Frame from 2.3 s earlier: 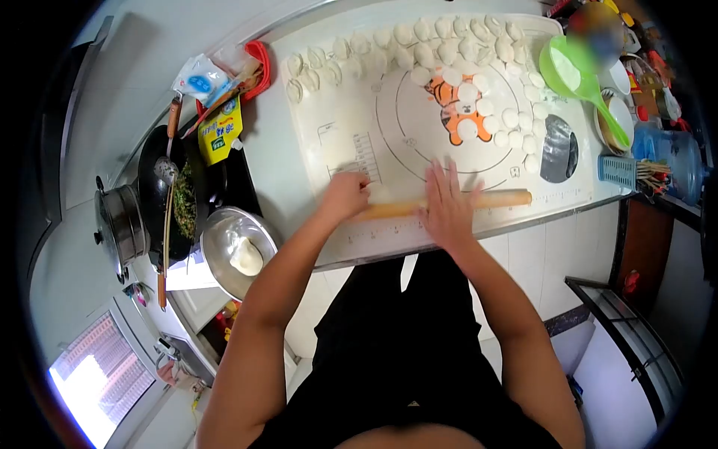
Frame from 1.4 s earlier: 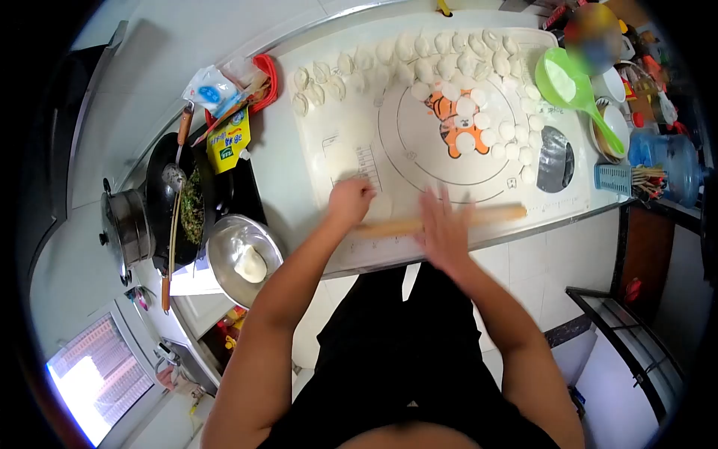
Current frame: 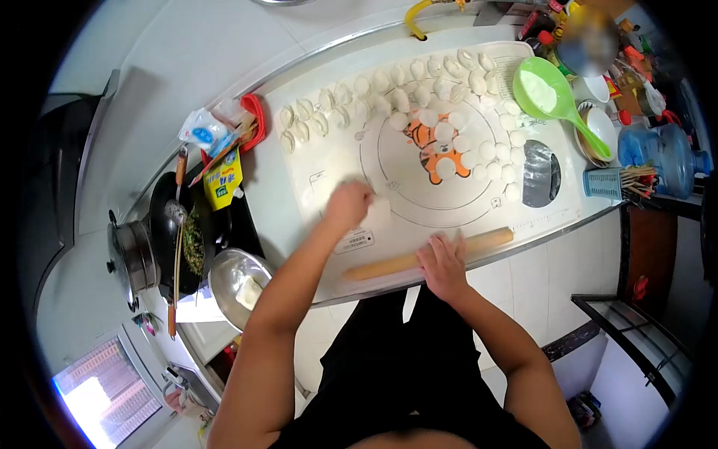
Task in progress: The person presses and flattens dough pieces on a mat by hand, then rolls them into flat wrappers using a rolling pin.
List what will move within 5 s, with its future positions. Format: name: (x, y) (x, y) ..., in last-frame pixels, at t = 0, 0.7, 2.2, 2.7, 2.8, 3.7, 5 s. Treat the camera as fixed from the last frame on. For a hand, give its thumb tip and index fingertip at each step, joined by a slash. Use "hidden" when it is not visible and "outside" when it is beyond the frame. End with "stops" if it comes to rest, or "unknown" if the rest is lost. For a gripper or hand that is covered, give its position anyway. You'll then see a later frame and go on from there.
wooden rolling pin: (431, 256) (441, 244) (433, 225) (429, 245) (429, 248) (429, 234) (423, 242)
round dough piece: (376, 213) (369, 161) stops
round dough piece: (398, 120) (393, 212) (382, 241) (379, 235) (378, 237) (373, 234) (366, 233)
left hand: (370, 199)/(367, 196) (380, 216)/(389, 205) (383, 224)/(379, 221) (371, 226)/(365, 225) (367, 231)/(363, 231) (363, 228)/(359, 224) (355, 223)/(351, 221)
right hand: (421, 266)/(421, 248) (428, 252)/(430, 238) (406, 217)/(418, 179) (411, 253)/(421, 217) (411, 256)/(421, 222) (402, 236)/(412, 200) (396, 251)/(405, 212)

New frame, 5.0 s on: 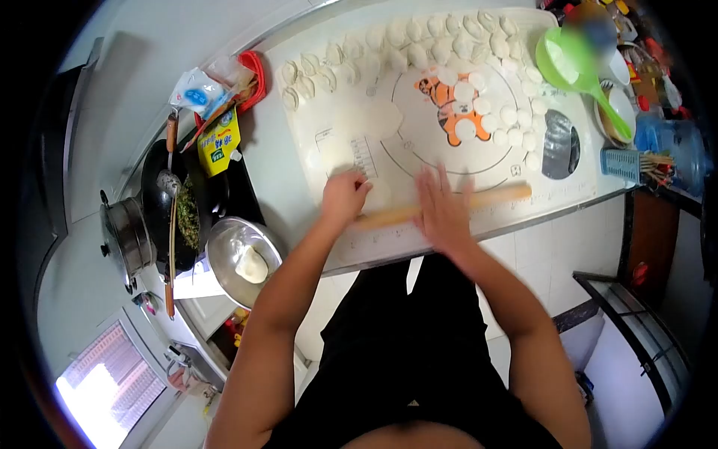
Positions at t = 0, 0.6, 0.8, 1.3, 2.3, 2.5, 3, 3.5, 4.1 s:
wooden rolling pin: (441, 208) (440, 202) (445, 215) (457, 212) (456, 184) (457, 208) (454, 216) (451, 190) (451, 220)
round dough piece: (377, 196) (377, 196) (380, 200) (410, 105) stops
round dough piece: (466, 130) (466, 130) (466, 130) (467, 130) (403, 196) (403, 195) (391, 202) (390, 189) (383, 199)
left hand: (365, 185)/(361, 183) (366, 189)/(361, 190) (376, 188)/(369, 185) (447, 137)/(468, 120) (397, 181)/(390, 179) (398, 182)/(393, 180) (383, 194)/(377, 194) (386, 188)/(380, 185) (372, 190)/(368, 189)
right hand: (410, 217)/(422, 175) (407, 206)/(420, 165) (419, 229)/(427, 194) (437, 222)/(442, 207) (422, 172)/(439, 130) (432, 221)/(447, 180) (432, 228)/(448, 191) (419, 179)/(433, 141) (427, 232)/(439, 194)

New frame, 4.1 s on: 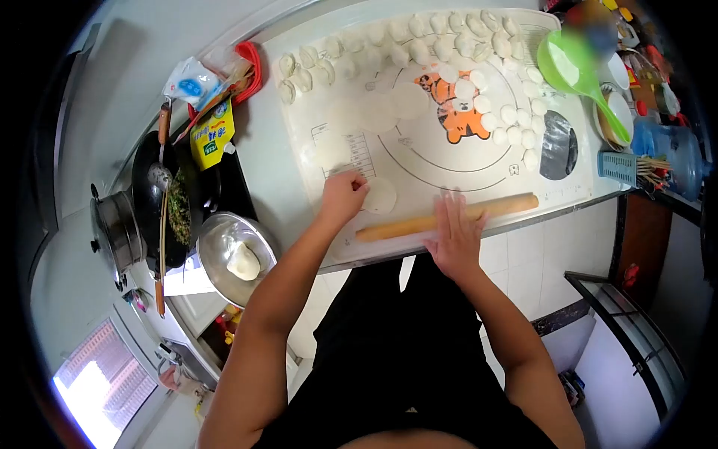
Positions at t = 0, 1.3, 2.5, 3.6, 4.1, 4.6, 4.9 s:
wooden rolling pin: (449, 218) (447, 188) (462, 207) (451, 216) (451, 202) (450, 191) (449, 189)
round dough piece: (448, 73) (448, 73) (448, 75) (402, 193) (401, 189) (400, 186) (397, 192)
round dough piece: (463, 90) (463, 90) (465, 90) (471, 111) stops
left hand: (368, 186)/(364, 185) (375, 187)/(372, 184) (453, 95)/(456, 71) (402, 187)/(400, 182) (400, 185)/(393, 183) (398, 181)/(390, 179) (396, 182)/(388, 179)
right hand: (424, 230)/(437, 191) (408, 192)/(418, 152) (440, 211)/(443, 203) (428, 220)/(445, 178) (424, 202)/(441, 165) (420, 177)/(440, 140) (417, 176)/(436, 139)

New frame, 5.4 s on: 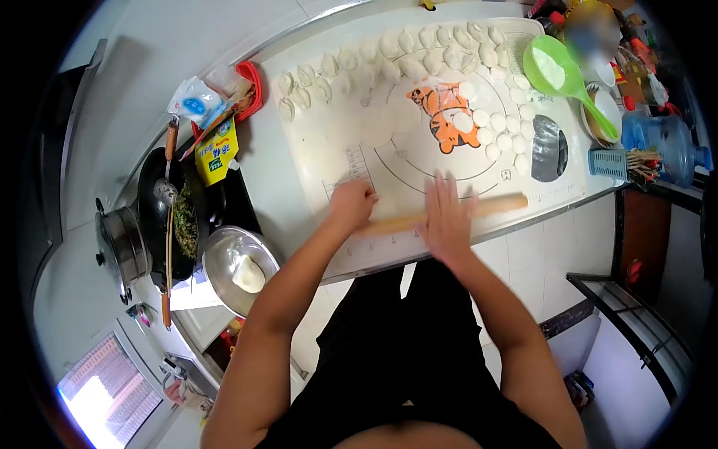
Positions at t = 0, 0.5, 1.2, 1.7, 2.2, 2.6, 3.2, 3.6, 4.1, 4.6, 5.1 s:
wooden rolling pin: (441, 217) (441, 210) (439, 222) (437, 199) (431, 218) (438, 209) (463, 208) (468, 209) (512, 181) (495, 169) (467, 201)
metal dough scraper: (549, 148) (549, 148) (549, 148) (549, 148) (549, 148) (549, 148) (549, 148) (560, 142) (558, 130) stops
round dough piece: (383, 207) (378, 206) (371, 212) (373, 201) (366, 211) hidden hidden hidden hidden hidden hidden
round dough piece: (462, 121) (462, 121) (462, 121) (462, 121) (462, 121) (462, 121) (462, 121) (462, 121) (463, 125) (433, 145) (437, 188)
left hand: (374, 197)/(368, 196) (373, 205)/(369, 203) (364, 202)/(359, 200) (368, 198)/(364, 197) (358, 203)/(353, 200) (361, 207)/(355, 206) (433, 228)/(429, 197) (443, 225)/(452, 206) (473, 146)/(478, 123) (439, 152)/(449, 135) (431, 177)/(439, 168)
right hand: (415, 222)/(434, 182) (410, 209)/(428, 169) (412, 231)/(425, 193) (399, 199)/(411, 159) (404, 227)/(414, 189) (408, 221)/(407, 190) (534, 175)/(542, 158) (563, 157)/(566, 137) (522, 195)/(528, 178) (507, 173)/(507, 161) (479, 204)/(473, 186)

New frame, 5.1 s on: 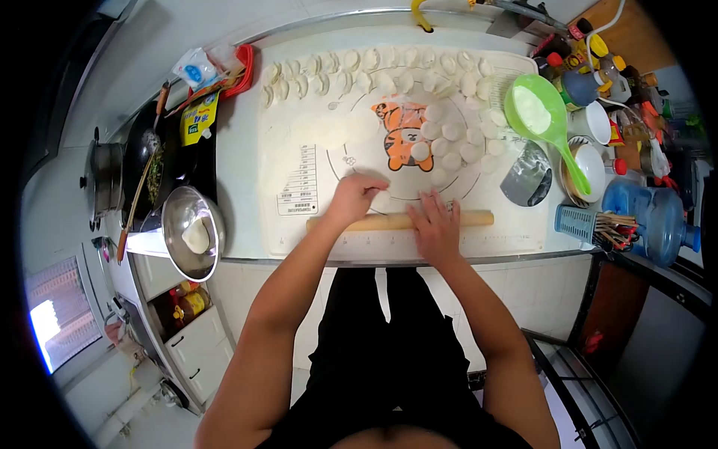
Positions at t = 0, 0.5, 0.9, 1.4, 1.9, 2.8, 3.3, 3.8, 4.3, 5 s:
wooden rolling pin: (402, 221) (402, 226) (400, 231) (395, 215) (396, 218) (395, 232) (391, 213) (392, 238) (393, 228) (398, 235)
round dough piece: (379, 202) (378, 210) (375, 211) (370, 209) (365, 209) (346, 218) (346, 206) (347, 213) (339, 214) (325, 207)
left hand: (373, 190)/(383, 182) (376, 202)/(374, 194) (379, 193)/(377, 190) (367, 207)/(364, 200) (360, 205)/(356, 200) (340, 211)/(336, 209) (343, 203)/(338, 199) (339, 198)/(335, 195) (328, 206)/(329, 206) (327, 199)/(324, 192)
right hand: (414, 227)/(412, 208) (397, 232)/(419, 195) (397, 235)/(414, 197) (385, 208)/(407, 170) (380, 211)/(400, 173) (380, 239)/(400, 204) (370, 199)/(390, 161) (374, 244)/(391, 205) (376, 237)/(390, 202) (387, 241)/(388, 223)

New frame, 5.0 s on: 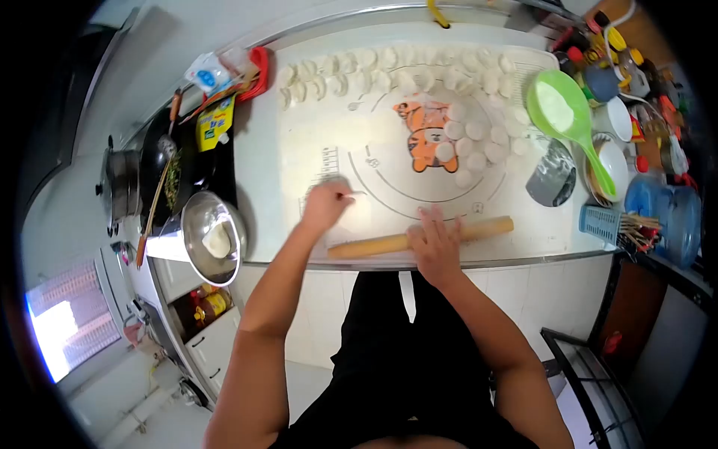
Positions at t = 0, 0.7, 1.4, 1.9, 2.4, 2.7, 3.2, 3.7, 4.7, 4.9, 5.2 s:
wooden rolling pin: (423, 238) (460, 229) (456, 225) (455, 228) (442, 212) (441, 211) (440, 215) (439, 232) (435, 218) (438, 240) (437, 220)
round dough piece: (348, 210) (294, 182) stops
round dough piece: (463, 177) (419, 199) (415, 195) (416, 201) (406, 206) (398, 207) (399, 209) (383, 216) (374, 214) (371, 219) (376, 214)
left hand: (350, 202)/(346, 195) (422, 177)/(431, 165) (405, 173)/(415, 154) (420, 214)/(436, 205) (400, 206)/(400, 198) (394, 207)/(389, 203) (395, 200)/(395, 197) (374, 203)/(369, 203) (367, 205)/(363, 206) (357, 209)/(356, 208) (369, 203)/(362, 203)
right hand: (412, 244)/(413, 226) (453, 235)/(451, 222) (452, 228)/(449, 219) (449, 230)/(446, 223) (416, 205)/(434, 164) (415, 200)/(435, 163) (412, 208)/(429, 166) (416, 224)/(431, 189) (405, 207)/(422, 167) (413, 252)/(429, 212) (404, 211)/(422, 171)

